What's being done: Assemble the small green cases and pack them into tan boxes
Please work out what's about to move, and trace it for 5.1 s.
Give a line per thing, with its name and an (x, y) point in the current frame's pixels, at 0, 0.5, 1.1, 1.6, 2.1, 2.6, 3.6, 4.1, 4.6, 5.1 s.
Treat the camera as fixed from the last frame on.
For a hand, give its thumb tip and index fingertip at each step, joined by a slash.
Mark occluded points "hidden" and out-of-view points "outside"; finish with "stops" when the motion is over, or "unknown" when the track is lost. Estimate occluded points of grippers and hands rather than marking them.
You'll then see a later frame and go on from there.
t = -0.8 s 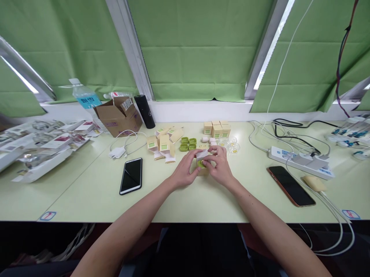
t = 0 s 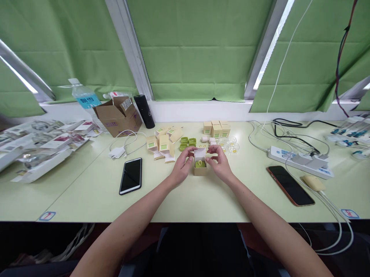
small tan box: (200, 168) (200, 167) (200, 167) (199, 167) (199, 168) (200, 167) (200, 164) (200, 164) (201, 161) (197, 147)
left hand: (193, 157)/(197, 150) (197, 160)/(195, 153) (194, 162)/(197, 161) (196, 165)/(195, 166) (194, 168)/(195, 170) (191, 167)/(195, 171) (187, 160)/(191, 157) (188, 162)/(193, 156) (196, 167)/(199, 153) (192, 151)/(193, 139)
right hand: (206, 158)/(209, 150) (204, 161)/(204, 152) (208, 166)/(205, 162) (205, 165)/(205, 168) (205, 167)/(205, 171) (206, 164)/(210, 175) (209, 159)/(209, 166) (212, 153)/(211, 160) (212, 155)/(211, 159) (211, 156)/(209, 160)

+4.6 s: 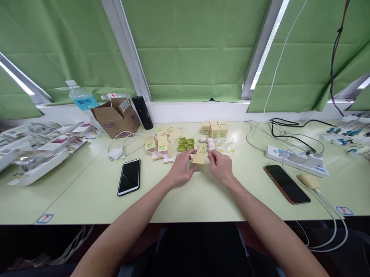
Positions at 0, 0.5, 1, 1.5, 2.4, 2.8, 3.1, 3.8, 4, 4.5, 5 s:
small tan box: (198, 162) (195, 147) (193, 125) (193, 128) (197, 128) stops
green case shell: (190, 147) (190, 147) (190, 147) (190, 147) (190, 147) (190, 147) (190, 147) (190, 147) (191, 149) (187, 143) (182, 145)
left hand: (194, 167)/(197, 153) (190, 152)/(191, 140) (190, 129)/(191, 120) (190, 134)/(190, 126) (188, 134)/(192, 130) (181, 157)/(187, 156) (181, 158)/(186, 156) (189, 160)/(191, 158) (190, 161)/(195, 158) (185, 155)/(195, 144) (184, 152)/(192, 144)
right hand: (210, 155)/(209, 159) (209, 156)/(207, 160) (208, 157)/(207, 161) (206, 158)/(205, 162) (205, 160)/(205, 162) (203, 167)/(203, 169) (204, 167)/(203, 168) (204, 165)/(203, 167) (206, 162)/(204, 165) (211, 164)/(204, 160) (212, 163)/(203, 158)

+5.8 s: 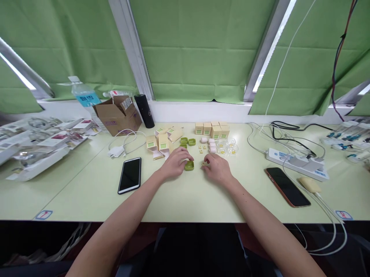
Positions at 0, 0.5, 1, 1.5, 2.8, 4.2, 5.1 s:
green case shell: (189, 165) (188, 163) (191, 158) (194, 159) (199, 164) (198, 159) (198, 160)
left hand: (185, 162)/(193, 163) (188, 171)/(193, 161) (191, 165)/(196, 153) (196, 163)/(197, 154) (198, 165)/(201, 160) (197, 158)/(196, 161) (196, 162)/(203, 157)
right hand: (205, 166)/(205, 164) (208, 164)/(206, 165) (209, 157)/(205, 158) (208, 155)/(204, 156) (201, 162)/(197, 167) (201, 163)/(200, 160) (203, 163)/(196, 161)

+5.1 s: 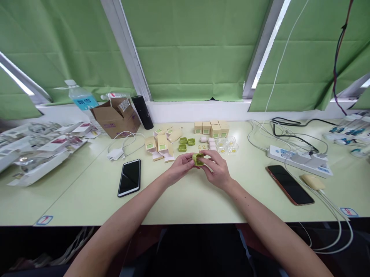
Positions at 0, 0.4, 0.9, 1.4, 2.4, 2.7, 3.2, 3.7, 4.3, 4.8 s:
green case shell: (198, 160) (198, 160) (197, 159) (197, 159) (192, 153) (194, 153) (192, 153) (191, 152) (194, 154) (194, 155)
pale pink insert: (213, 148) (213, 148) (213, 148) (213, 148) (214, 148) (215, 147) (218, 147) (201, 153) stops
left hand: (196, 162)/(203, 157) (196, 163)/(203, 158) (196, 163)/(202, 157) (195, 163)/(202, 158) (191, 155)/(194, 151) (192, 156)/(195, 151) (190, 155)/(192, 150) (191, 153)/(191, 145) (196, 157)/(195, 150) (197, 158)/(195, 150)
right hand: (203, 163)/(196, 161) (201, 164)/(194, 161) (202, 163)/(194, 161) (202, 163)/(194, 162) (217, 154)/(212, 146) (217, 153)/(212, 148) (213, 148)/(213, 145) (199, 154)/(200, 149) (200, 154)/(199, 153) (200, 153)/(199, 153)

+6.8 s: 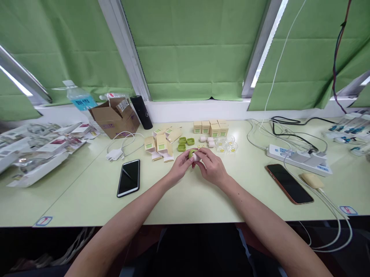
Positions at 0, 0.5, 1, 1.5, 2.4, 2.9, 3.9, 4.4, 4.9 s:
green case shell: (191, 154) (192, 155) (192, 154) (190, 155) (186, 149) (185, 146) (189, 150) (193, 154) (194, 155)
pale pink insert: (196, 157) (195, 158) (194, 157) (193, 158) (191, 151) (190, 149) (194, 152) (198, 157) (198, 159)
clear plastic case cover: (221, 148) (221, 148) (221, 148) (221, 148) (220, 148) (220, 148) (199, 159) (200, 160) (199, 162)
left hand: (196, 157)/(199, 150) (197, 157)/(197, 150) (198, 160)/(199, 150) (196, 157)/(199, 153) (188, 152)/(190, 144) (188, 152)/(185, 141) (191, 156)/(190, 144) (194, 159)/(195, 148) (194, 161)/(196, 150)
right hand: (198, 160)/(192, 153) (198, 160)/(193, 155) (198, 160)/(191, 153) (196, 161)/(191, 151) (211, 150)/(207, 143) (226, 149)/(222, 151) (198, 158)/(200, 148) stops

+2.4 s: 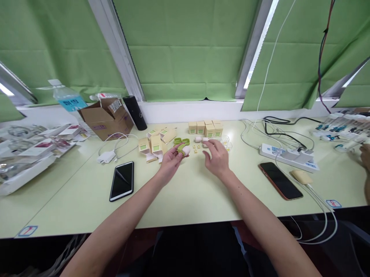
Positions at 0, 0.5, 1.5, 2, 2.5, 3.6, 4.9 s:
green case shell: (181, 149) (180, 147) (184, 151) (188, 155) (189, 156) (192, 154) (194, 156)
small yellow ring piece: hidden hidden hidden (184, 155) hidden hidden (194, 151)
pale pink insert: (186, 152) (185, 149) (189, 153) (193, 158) (193, 159) (192, 159) (194, 162)
clear plastic case cover: (215, 148) (215, 148) (194, 159) (195, 161) stops
left hand: (183, 153)/(185, 145) (182, 153)/(180, 142) (186, 157)/(185, 144) (189, 160)/(190, 148) (189, 161)/(191, 151) (191, 158)/(188, 151) (170, 149)/(164, 139)
right hand: (206, 151)/(202, 143) (220, 149)/(217, 151) (193, 159)/(195, 149) (195, 158)/(195, 149) (195, 158)/(194, 150) (193, 157)/(194, 150) (194, 162)/(196, 155)

